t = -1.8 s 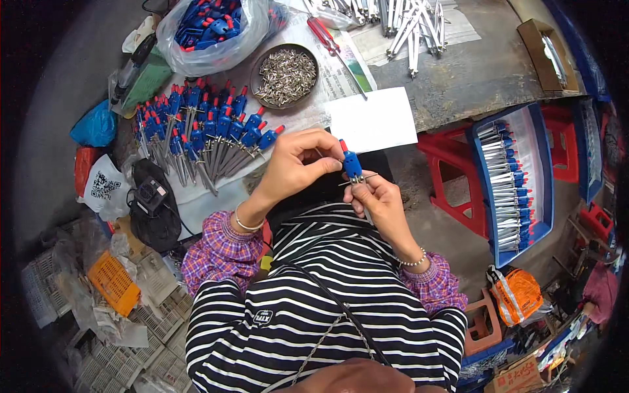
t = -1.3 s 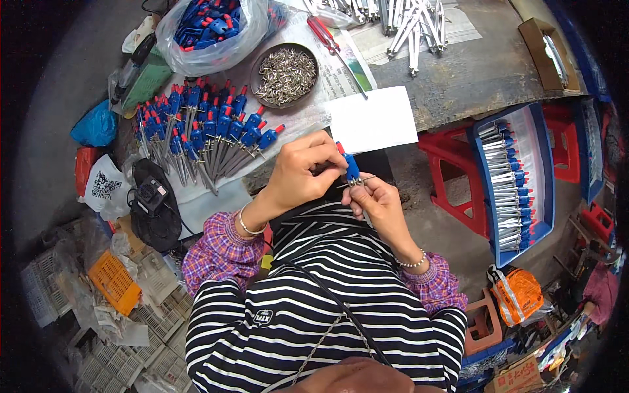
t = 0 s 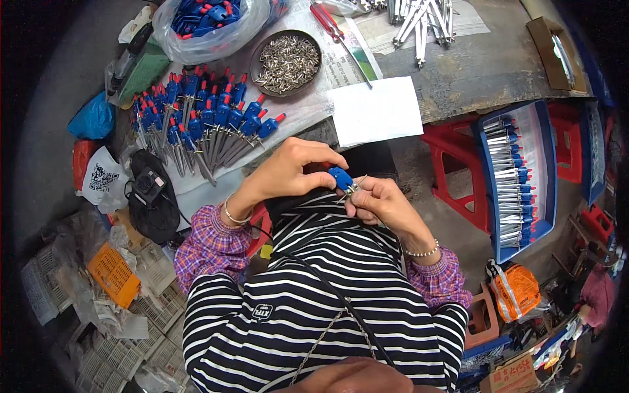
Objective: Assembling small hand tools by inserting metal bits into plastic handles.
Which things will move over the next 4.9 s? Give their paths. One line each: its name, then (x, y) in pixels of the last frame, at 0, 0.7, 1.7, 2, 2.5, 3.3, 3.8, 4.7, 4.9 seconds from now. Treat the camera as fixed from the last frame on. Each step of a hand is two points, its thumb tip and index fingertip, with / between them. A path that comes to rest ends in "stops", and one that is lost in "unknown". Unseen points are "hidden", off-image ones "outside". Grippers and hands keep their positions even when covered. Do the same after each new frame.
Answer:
assembled metal compass with blue and red head: (348, 187) (351, 184) (355, 175) (355, 171) (355, 174) (353, 177) (350, 179) (351, 189) (350, 201)
left hand: (333, 185)/(341, 165) (336, 177)/(347, 163) (279, 72)/(281, 66) (338, 161)/(340, 152) (337, 164)/(339, 156) (336, 167)/(334, 162) (340, 174)/(344, 147) (336, 183)/(345, 162) (330, 202)/(341, 183)
right hand: (352, 195)/(341, 194) (354, 195)/(345, 191) (356, 186)/(346, 180) (355, 183)/(347, 172) (353, 187)/(347, 172) (350, 192)/(343, 175) (352, 192)/(346, 171) (353, 198)/(341, 194) (354, 207)/(342, 208)

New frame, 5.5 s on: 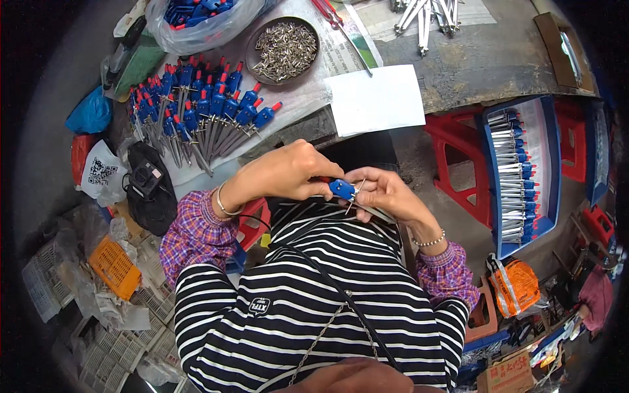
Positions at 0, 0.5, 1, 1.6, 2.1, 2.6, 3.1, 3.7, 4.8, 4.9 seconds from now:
assembled metal compass with blue and red head: (352, 195) (349, 198) (347, 208) (351, 198) (380, 152) (375, 146) (376, 150) (378, 148) (175, 130) (193, 135)
red-handled screwdriver: (339, 26) (339, 26) (339, 26) (339, 26) (340, 31) (326, 88) (319, 125) (348, 41) (330, 25) (330, 25)
left hand: (328, 197)/(339, 181) (335, 203)/(332, 190) (333, 212)/(337, 199) (335, 195)/(344, 181) (333, 33)/(355, 28) (329, 99)/(344, 92) (359, 137)/(372, 127) (328, 31)/(347, 34) (172, 100)/(172, 80) (199, 100)/(206, 82)
right hand: (355, 191)/(346, 187) (348, 194)/(342, 204) (350, 203)/(346, 215) (352, 190)/(347, 202) (376, 148)/(368, 141) (370, 140)/(363, 137) (370, 140)/(361, 137) (373, 140)/(367, 140) (314, 175)/(313, 139) (318, 175)/(315, 144)

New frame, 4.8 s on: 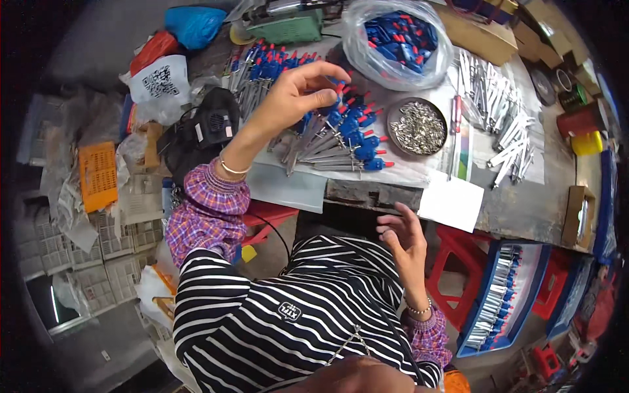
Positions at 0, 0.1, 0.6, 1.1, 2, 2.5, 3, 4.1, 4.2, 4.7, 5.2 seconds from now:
assembled metal compass with blue and red head: (316, 120) (319, 136) hidden hidden hidden hidden hidden hidden hidden hidden hidden
silver metal compass legs: hidden hidden hidden hidden (521, 187) (441, 239) (402, 251) (396, 249) (397, 249) (404, 238) (405, 247)
left hand: (338, 97)/(347, 81) (348, 115)/(362, 106) (358, 142)/(373, 131) (317, 23)/(329, 15) (332, 48)/(343, 33) (402, 177)/(421, 169) (398, 248)/(414, 237) (402, 234)/(409, 227) (404, 234)/(411, 227) (407, 227)/(408, 224) (412, 232)/(416, 229)
right hand: (386, 232)/(397, 205) (386, 233)/(394, 209) (387, 239)/(386, 225) (459, 226)/(460, 214) (524, 180)/(525, 176) (440, 237)/(450, 211) (393, 250)/(423, 223) (400, 250)/(385, 241) (399, 251)/(384, 242) (398, 248)/(390, 236) (401, 252)/(393, 238)

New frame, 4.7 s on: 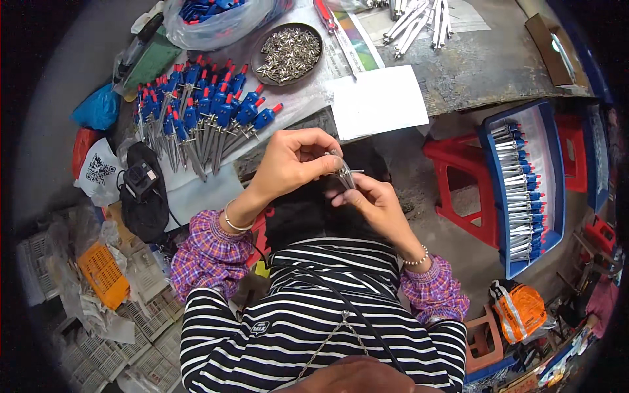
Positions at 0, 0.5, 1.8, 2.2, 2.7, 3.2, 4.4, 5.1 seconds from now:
red-handled screwdriver: (334, 32) (334, 32) (334, 32) (334, 32) (334, 32) (332, 38) (346, 70) (348, 48)
silver metal compass legs: (345, 177) (349, 187) (355, 174) (353, 176) (377, 196) (401, 134) (396, 134) (407, 135)
left hand: (336, 163)/(337, 157) (341, 164)/(345, 158) (359, 178)/(354, 175) (355, 174)/(352, 171) (370, 187)/(371, 182) (322, 38)/(343, 34) (372, 84)/(378, 95) (331, 40)/(346, 37)
right hand: (346, 192)/(332, 182) (350, 194)/(334, 183) (353, 194)/(343, 186) (353, 195)/(344, 189) (392, 202)/(366, 213) (409, 150)/(412, 144) (404, 151)/(407, 147) (414, 151)/(413, 142)

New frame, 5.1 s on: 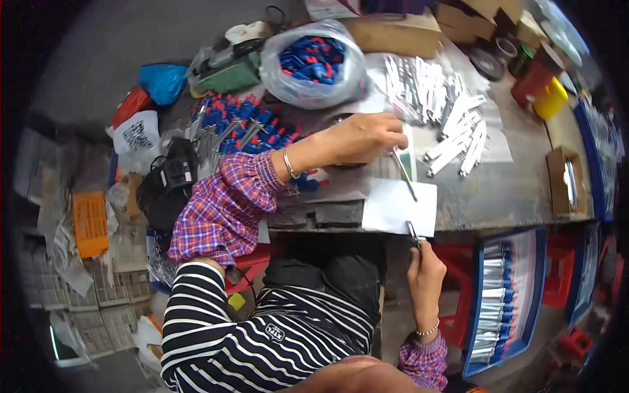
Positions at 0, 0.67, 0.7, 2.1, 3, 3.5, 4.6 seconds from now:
silver metal compass legs: (415, 237) (375, 255) (374, 256) (360, 270) (345, 285) (336, 298) (338, 293)
blue plastic head with red tip: hidden (305, 65) (305, 65) (355, 247) (339, 269) (329, 287) (328, 281)
left hand: (386, 142)/(398, 144) (303, 72)/(314, 61) (300, 73)/(312, 61) (357, 240)/(362, 240) (332, 275)/(345, 263) (322, 294)/(333, 281) (321, 286)/(331, 276)
right hand: (416, 251)/(417, 244) (374, 265)/(373, 269) (372, 265)/(369, 270) (359, 275)/(351, 277) (345, 286)/(336, 292) (335, 299)/(327, 306) (336, 294)/(333, 304)

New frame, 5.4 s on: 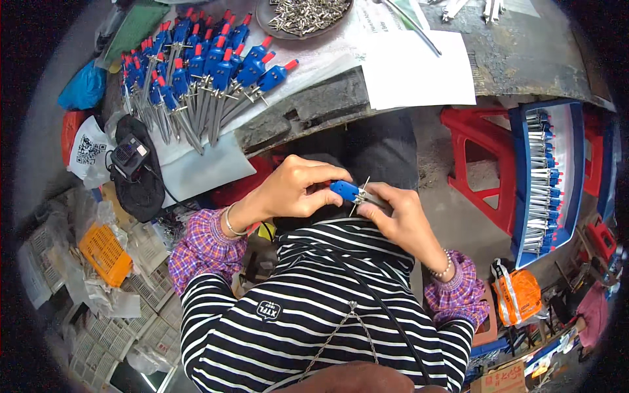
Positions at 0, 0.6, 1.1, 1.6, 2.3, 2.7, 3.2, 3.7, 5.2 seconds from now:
silver metal compass legs: (369, 198) (365, 191) (367, 192) (368, 194) (367, 192) (367, 190) (366, 187) (367, 189) (380, 192)
blue plastic head with red tip: (345, 191) (343, 186) (344, 185) (346, 187) (347, 183) (346, 180) (344, 179) (346, 181) (361, 175)
left hand: (337, 202)/(346, 182) (338, 196)/(343, 173) (337, 199)/(344, 177) (337, 200)/(345, 179) (337, 194)/(347, 175) (340, 191)/(345, 170) (337, 189)/(341, 168) (337, 191)/(345, 171) (330, 164)/(346, 132)

